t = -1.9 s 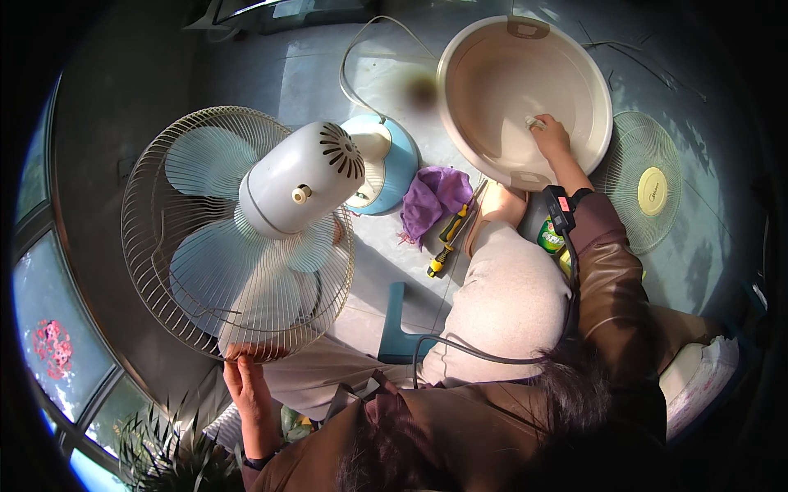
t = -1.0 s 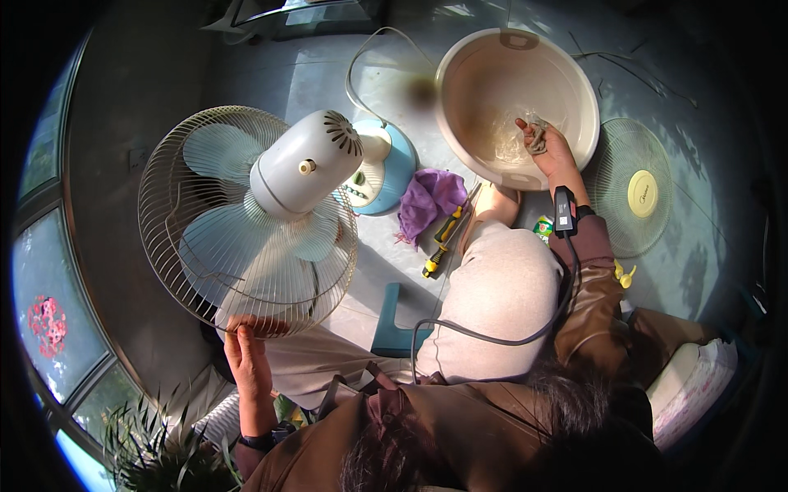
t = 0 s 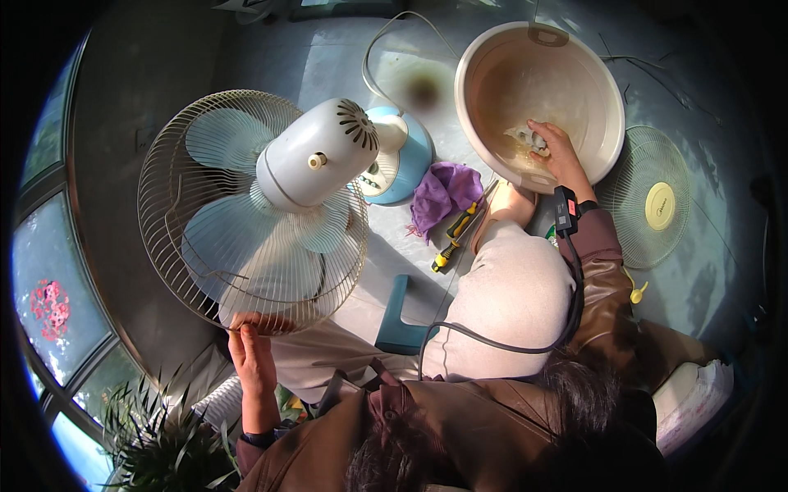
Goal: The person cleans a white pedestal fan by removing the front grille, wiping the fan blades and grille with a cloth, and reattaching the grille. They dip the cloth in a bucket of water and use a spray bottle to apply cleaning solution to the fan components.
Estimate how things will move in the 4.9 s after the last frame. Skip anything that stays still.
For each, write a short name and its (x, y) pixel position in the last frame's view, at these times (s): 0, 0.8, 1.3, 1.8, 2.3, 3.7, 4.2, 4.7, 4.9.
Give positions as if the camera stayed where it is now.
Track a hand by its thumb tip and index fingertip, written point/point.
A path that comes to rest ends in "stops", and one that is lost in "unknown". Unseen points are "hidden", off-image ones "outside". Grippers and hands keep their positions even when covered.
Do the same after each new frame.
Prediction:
white and blue electric fan: (287, 181) (282, 188) (285, 192) (294, 195) (298, 190) (285, 194) (283, 196) (267, 248) (261, 211)
small white cloth: (532, 140) (586, 128) (607, 110) (658, 197) (641, 261) (671, 263) (643, 199) (234, 241) (279, 247)
left hand: (242, 326)/(257, 319) (257, 307)/(273, 301) (250, 309)/(267, 297) (241, 307)/(262, 301) (238, 303)/(256, 300) (243, 302)/(259, 293) (250, 298)/(268, 291) (255, 312)/(272, 283) (255, 308)/(271, 284)
right hand: (529, 126)/(532, 131) (591, 78)/(588, 105) (606, 75)/(599, 81) (656, 196)/(661, 173) (649, 260)/(650, 248) (678, 257)/(674, 249) (668, 206)/(647, 157) (242, 248)/(239, 227) (264, 259)/(271, 244)

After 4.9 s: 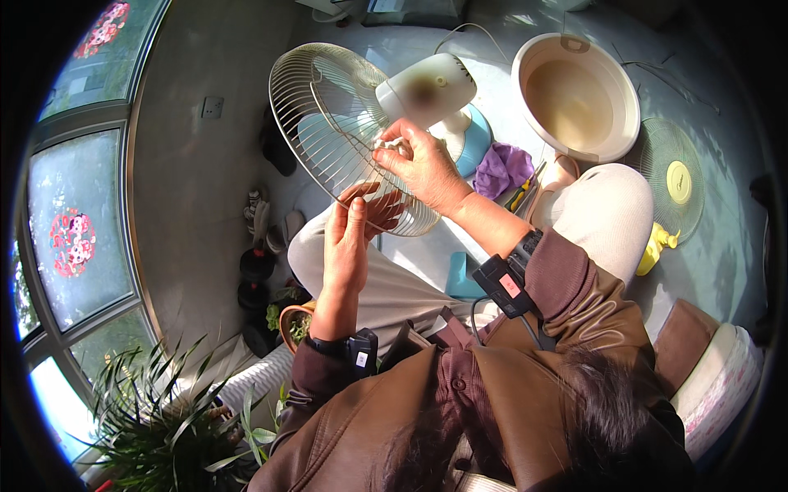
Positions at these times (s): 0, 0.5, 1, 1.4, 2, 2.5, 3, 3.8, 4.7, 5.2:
white and blue electric fan: (388, 108) (390, 106) (373, 161) (375, 144) (371, 119) (371, 118) (361, 121) (357, 112) (364, 125) (365, 120)
small white cloth: (392, 146) (306, 124) (296, 110) (291, 117) (379, 175) (378, 221) (354, 145) (346, 152) (392, 117) (377, 120)
left hand: (356, 199)/(372, 185) (366, 202)/(382, 192) (384, 205)/(391, 204) (404, 215)/(407, 208) (388, 214)/(386, 188) (391, 226)/(373, 178) (398, 226)/(384, 181) (398, 224)/(391, 182) stops
right hand: (375, 154)/(382, 145) (317, 131)/(306, 116) (294, 115)/(291, 104) (291, 108)/(292, 96) (369, 179)/(364, 161) (380, 221)/(370, 208) (356, 148)/(349, 138) (348, 152)/(339, 139) (387, 119)/(377, 108) (378, 127)/(365, 116)

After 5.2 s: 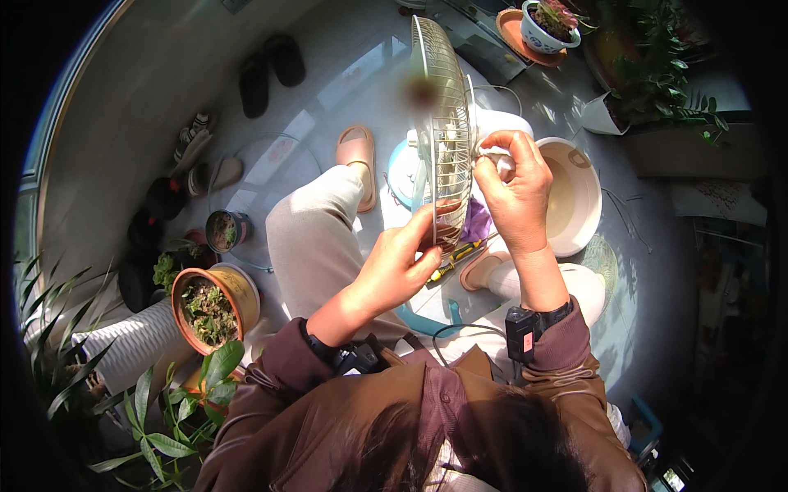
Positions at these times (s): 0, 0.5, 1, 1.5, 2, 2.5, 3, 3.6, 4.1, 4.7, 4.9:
white and blue electric fan: (462, 138) (459, 131) (455, 133) (467, 131) (448, 143) (475, 124) (482, 129) (480, 130) (475, 122) (481, 120) (434, 145)
small white cloth: (495, 155) (491, 125) (503, 94) (480, 181) (467, 121) (461, 108) (461, 105) (467, 93) (462, 125) (466, 115) (475, 111)
left hand: (436, 252)/(451, 209) (443, 257)/(454, 220) (429, 251)/(442, 217) (416, 243)/(421, 207) (407, 230)/(401, 206) (392, 230)/(387, 217) (399, 226)/(396, 214) (398, 225)/(397, 213) (394, 223)/(394, 212) (398, 224)/(398, 212) (403, 226)/(402, 215)
right hand: (488, 160)/(488, 144) (477, 115)/(482, 105) (502, 79)/(504, 76) (473, 164)/(472, 160) (458, 114)/(460, 110) (456, 106)/(450, 101) (459, 96)/(455, 97) (459, 96)/(461, 91) (463, 125)/(462, 111) (468, 120)/(469, 106) (468, 112)/(469, 102)

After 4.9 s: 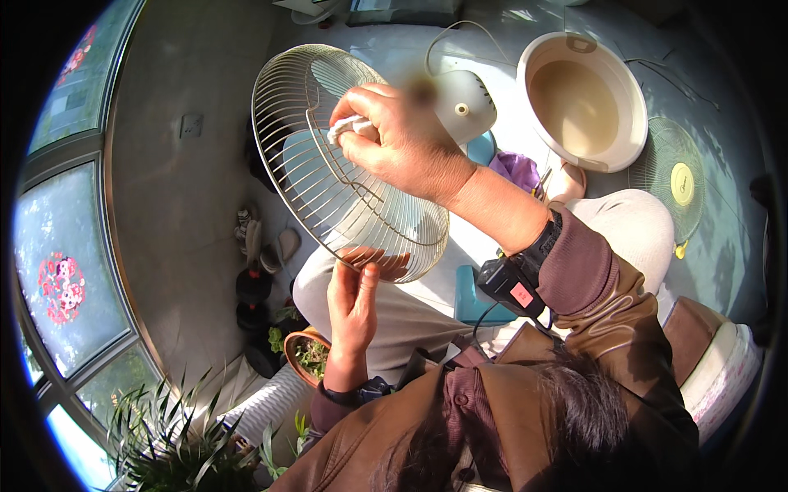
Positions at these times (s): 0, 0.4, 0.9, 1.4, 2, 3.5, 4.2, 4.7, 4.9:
white and blue electric fan: (363, 172) (370, 175) (394, 136) (402, 140) (396, 139) (389, 127) (395, 139) stops
small white cloth: (351, 129) (328, 112) (394, 195) (391, 200) (401, 178) (376, 149) (406, 162) (428, 172) (384, 96)
left hand: (373, 267)/(374, 253) (369, 266)/(370, 251) (361, 260)/(367, 247) (361, 257)/(368, 245) (364, 258)/(372, 248) (338, 260)/(380, 245) (355, 255)/(396, 241) stops
right hand: (343, 138)/(340, 126) (339, 123)/(336, 109) (396, 199)/(394, 182) (394, 205)/(392, 189) (393, 189)/(394, 173) (389, 158)/(379, 147) (421, 97)/(410, 88) (433, 174)/(427, 163) (393, 104)/(389, 88)

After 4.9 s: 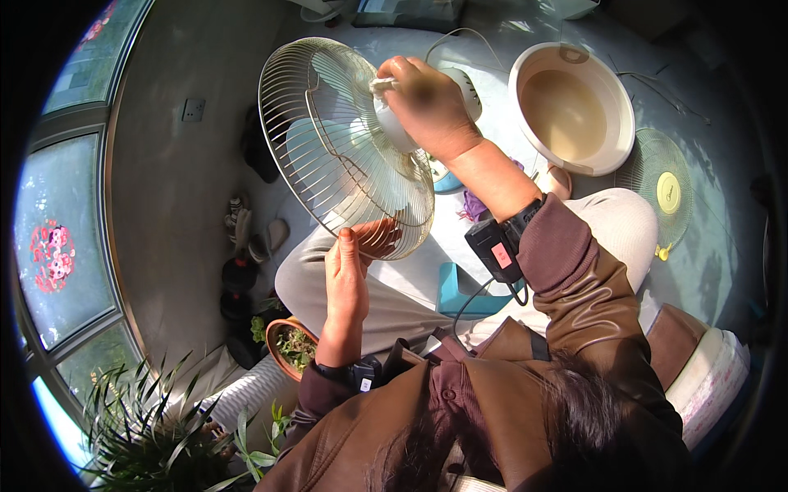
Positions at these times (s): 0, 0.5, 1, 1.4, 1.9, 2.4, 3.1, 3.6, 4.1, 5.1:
white and blue electric fan: (388, 127) (383, 129) (383, 126) (386, 125) (385, 128) (377, 134) (392, 126) (385, 126) (363, 106) (343, 131)
small white cloth: (382, 85) (360, 88) (367, 83) (375, 67) (368, 85) (398, 119) (434, 162) (404, 164) (397, 193) (368, 190)
left hand: (343, 229)/(383, 223) (347, 237)/(389, 229) (337, 233)/(379, 228) (336, 233)/(377, 227) (342, 233)/(382, 228) (339, 234)/(381, 228) (327, 225)/(364, 216) (316, 229)/(354, 222) (261, 179)/(295, 181) (275, 194)/(326, 183)
right hand: (389, 92)/(387, 78) (374, 85)/(363, 83) (371, 87)/(363, 81) (373, 73)/(367, 65) (377, 90)/(368, 88) (372, 100)/(363, 96) (439, 166)/(437, 157) (408, 162)/(403, 157) (397, 185)/(392, 183) (359, 196)/(353, 183)

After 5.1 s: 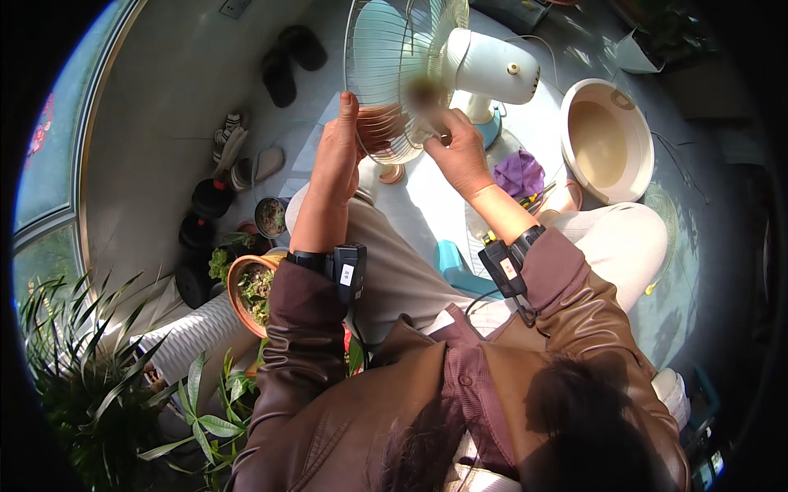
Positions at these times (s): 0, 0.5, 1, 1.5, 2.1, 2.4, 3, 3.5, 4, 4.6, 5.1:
white and blue electric fan: (446, 64) (469, 46) (486, 53) (480, 39) (478, 40) (475, 36) (491, 38) (486, 37) (486, 40) (481, 55) (498, 56)
small white cloth: (437, 133) (478, 108) (452, 85) (471, 69) (475, 65) (471, 64) (469, 104) (476, 92) (480, 100) (483, 90) (487, 99)
left hand: (342, 93)/(392, 109) (379, 49)/(421, 76) (386, 37)/(431, 64) (385, 38)/(428, 53) (397, 46)/(435, 61) (398, 51)/(432, 65) (419, 61)/(449, 69) (416, 65)/(446, 71) (414, 62)/(448, 69) (415, 75)/(447, 81) (416, 74)/(451, 85)
right hand: (425, 135)/(424, 120) (462, 106)/(466, 90) (467, 86)/(468, 74) (469, 57)/(471, 54) (472, 44)/(470, 47) (470, 42)/(471, 42) (465, 61)/(461, 62) (460, 63)/(457, 64) (467, 67)/(467, 65) (474, 76)/(474, 77) (487, 83)/(483, 72)

